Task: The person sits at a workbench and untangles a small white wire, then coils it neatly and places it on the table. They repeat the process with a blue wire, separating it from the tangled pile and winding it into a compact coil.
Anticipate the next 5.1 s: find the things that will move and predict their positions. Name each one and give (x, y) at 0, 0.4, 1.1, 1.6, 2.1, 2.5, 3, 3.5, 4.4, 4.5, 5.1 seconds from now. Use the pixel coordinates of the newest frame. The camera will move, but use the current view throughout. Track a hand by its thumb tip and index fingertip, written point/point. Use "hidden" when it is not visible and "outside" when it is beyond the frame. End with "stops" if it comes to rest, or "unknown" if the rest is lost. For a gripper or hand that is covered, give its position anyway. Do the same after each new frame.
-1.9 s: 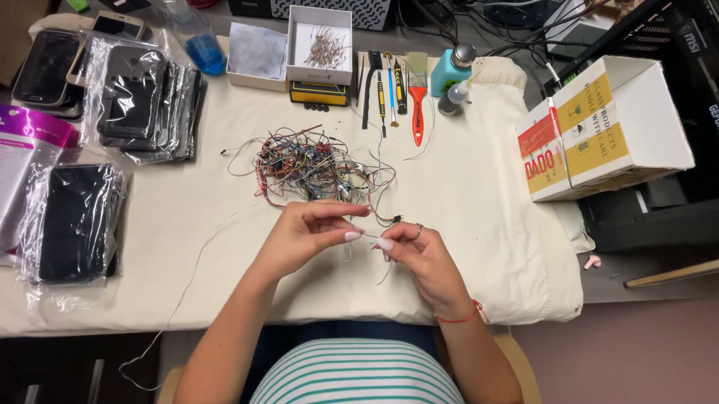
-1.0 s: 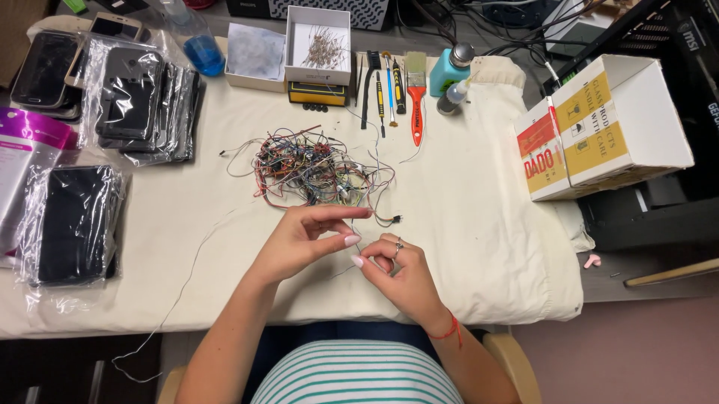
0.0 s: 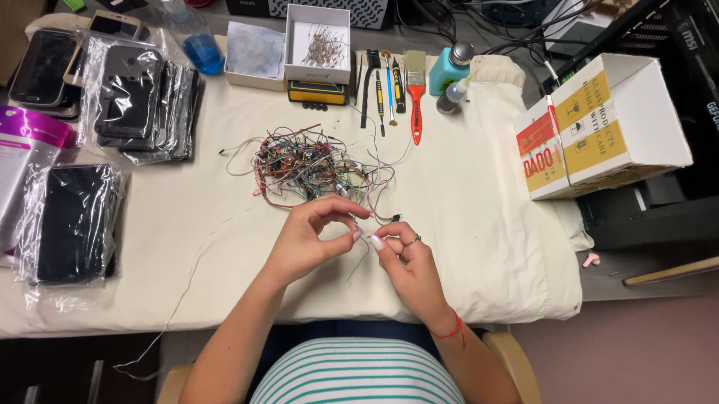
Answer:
thin white wire: (366, 237) (363, 246) (366, 232) (362, 234) (359, 241) (372, 233) (372, 227) (366, 222) (360, 222) (358, 224) (362, 217)
left hand: (359, 237)/(366, 212) (367, 234)/(373, 212) (358, 231)/(364, 206) (354, 226)/(366, 204) (347, 222)/(364, 192) (357, 232)/(363, 197) (358, 226)/(353, 194) (346, 247)/(368, 241) (353, 232)/(358, 228) (353, 232)/(357, 235) (339, 224)/(340, 224)
right hand: (378, 243)/(374, 238) (371, 256)/(368, 258) (373, 244)/(369, 238) (373, 247)/(370, 247) (359, 252)/(359, 246) (380, 236)/(389, 230) (383, 232)/(378, 228) (371, 208)/(369, 210) (363, 222)/(363, 212) (361, 225)/(358, 221) (373, 222)/(372, 231)

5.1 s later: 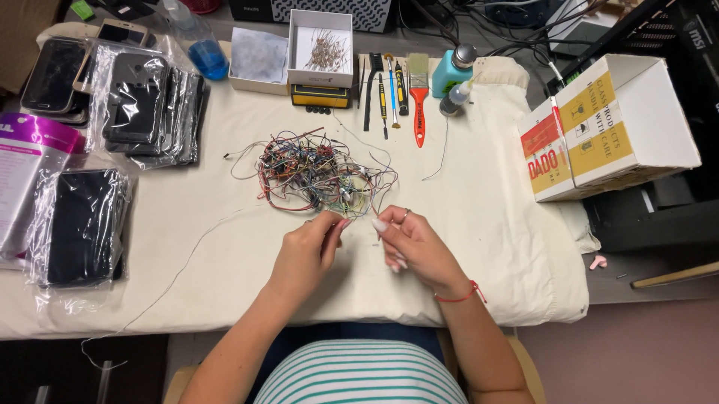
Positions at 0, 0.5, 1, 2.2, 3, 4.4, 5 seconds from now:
thin white wire: (365, 219) (378, 227) (341, 216) (368, 232) (339, 233) (357, 230) (361, 232)
left hand: (342, 225)/(343, 226) (351, 245)/(364, 238) (355, 240)/(358, 237) (342, 248)/(348, 247) (330, 239)/(332, 238) (324, 244)/(333, 239) (356, 240)/(351, 202)
right hand: (376, 224)/(376, 233) (391, 212)/(391, 215) (312, 197)/(309, 198) (383, 241)/(385, 242) (344, 230)/(347, 229) (382, 220)/(383, 231) (373, 232)/(366, 240)

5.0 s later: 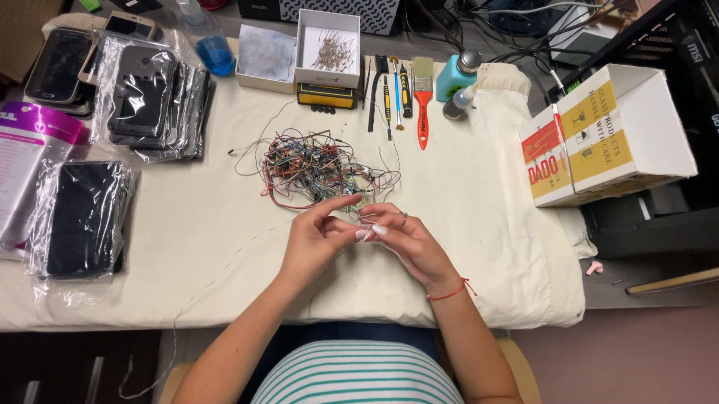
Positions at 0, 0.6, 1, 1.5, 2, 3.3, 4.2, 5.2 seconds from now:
thin white wire: (366, 230) (357, 236) (366, 221) (352, 243) (364, 218) (382, 229) (458, 197) (546, 210)
left hand: (361, 237)/(357, 200) (357, 226)/(354, 190) (355, 228)/(349, 186) (363, 230)/(353, 183) (348, 224)/(335, 174) (360, 225)/(346, 176) (276, 176)/(291, 177) (239, 150)/(210, 125)
right hand: (379, 230)/(371, 237) (353, 252)/(352, 247) (377, 226)/(379, 224) (352, 256)/(345, 257) (380, 228)/(376, 215) (386, 245)/(402, 207) (583, 208)/(599, 188) (581, 220)/(589, 208)

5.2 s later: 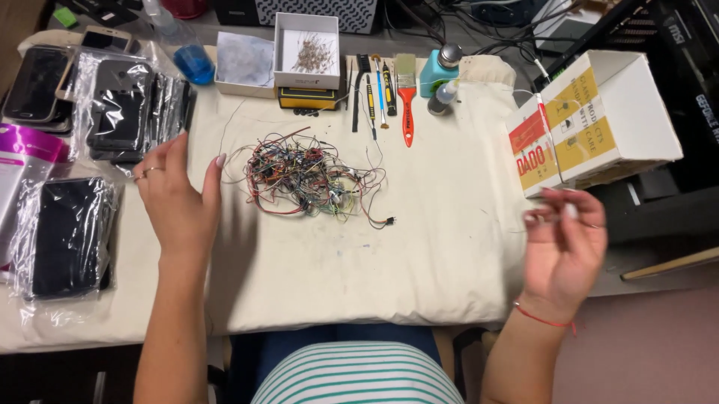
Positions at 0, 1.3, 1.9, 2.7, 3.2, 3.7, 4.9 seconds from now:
thin white wire: (528, 202) (345, 234) (342, 231) (353, 233) (358, 240) (337, 228) (351, 228)
left hand: (215, 159)/(184, 135) (348, 258)/(361, 242) (338, 219)/(338, 198) (350, 246)/(362, 226) (355, 267)/(372, 258) (332, 237)/(340, 228) (345, 248)/(361, 247)
right hand: (563, 211)/(570, 198) (364, 205)/(355, 194) (358, 237)/(345, 235) (360, 235)/(360, 237) (369, 210)/(371, 214) (349, 233)/(351, 236) (364, 200)/(367, 201)

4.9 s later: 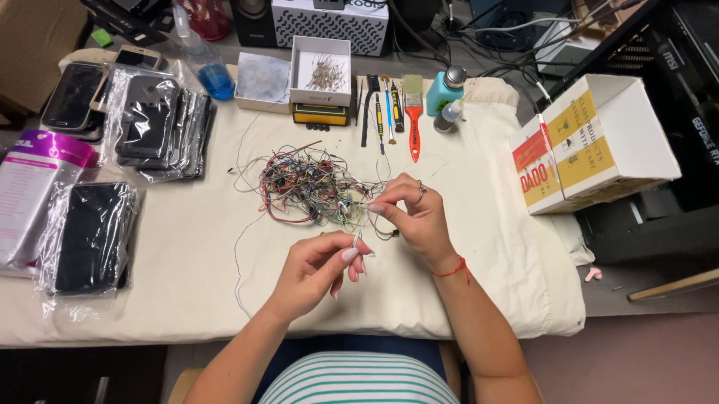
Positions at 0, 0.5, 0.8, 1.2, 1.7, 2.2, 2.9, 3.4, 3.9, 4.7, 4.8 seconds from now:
thin white wire: (358, 232) (326, 229) (345, 233) (339, 238) (302, 231) (316, 249) (289, 252) (316, 246) (347, 251) (331, 244) (337, 248)
left hand: (352, 251)/(368, 251) (328, 215)/(336, 200) (338, 240)/(354, 231) (335, 252)/(352, 246) (293, 232)/(310, 236) (313, 259)/(329, 251) (287, 269)/(308, 272) (319, 245)/(332, 240) (340, 262)/(363, 260) (331, 251)/(342, 232) (335, 257)/(349, 240)
right hand: (372, 206)/(375, 207) (333, 258)/(331, 257) (355, 233)/(356, 235) (343, 212)/(344, 213) (322, 241)/(319, 243) (317, 246)/(321, 251) (311, 244)/(313, 245) (323, 278)/(319, 274) (356, 229)/(357, 226) (338, 266)/(340, 266) (343, 259)/(345, 260)

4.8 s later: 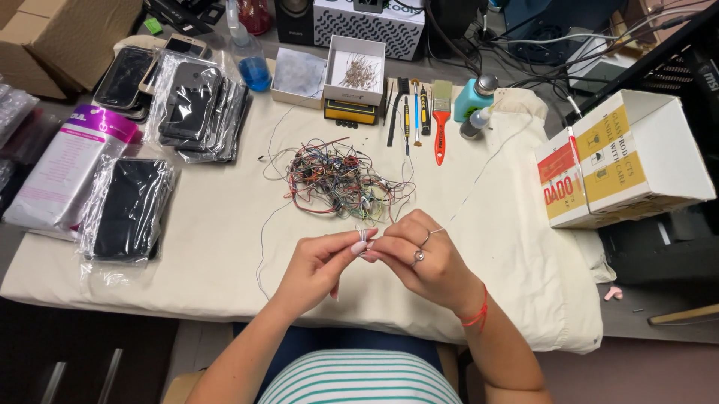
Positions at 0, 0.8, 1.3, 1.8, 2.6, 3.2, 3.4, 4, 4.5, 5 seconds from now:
thin white wire: (364, 237) (341, 223) (371, 241) (355, 234) (365, 242) (370, 248) (374, 250) (379, 250) (378, 254) (372, 240)
left hand: (360, 247)/(374, 232) (343, 232)/(354, 212) (366, 256)/(385, 241) (349, 243)/(366, 228) (362, 251)/(380, 246) (362, 260)/(385, 250) (368, 265)/(389, 254) (374, 252)/(379, 235) (376, 248)/(379, 237) (368, 237)/(371, 227)
right hand: (370, 247)/(372, 248) (352, 266)/(352, 267) (377, 225)/(380, 227) (357, 248)/(356, 253) (371, 237)/(375, 238) (373, 234)/(377, 236) (376, 239)/(384, 234) (385, 231)/(396, 229) (387, 230)/(393, 231) (383, 232)/(380, 225)

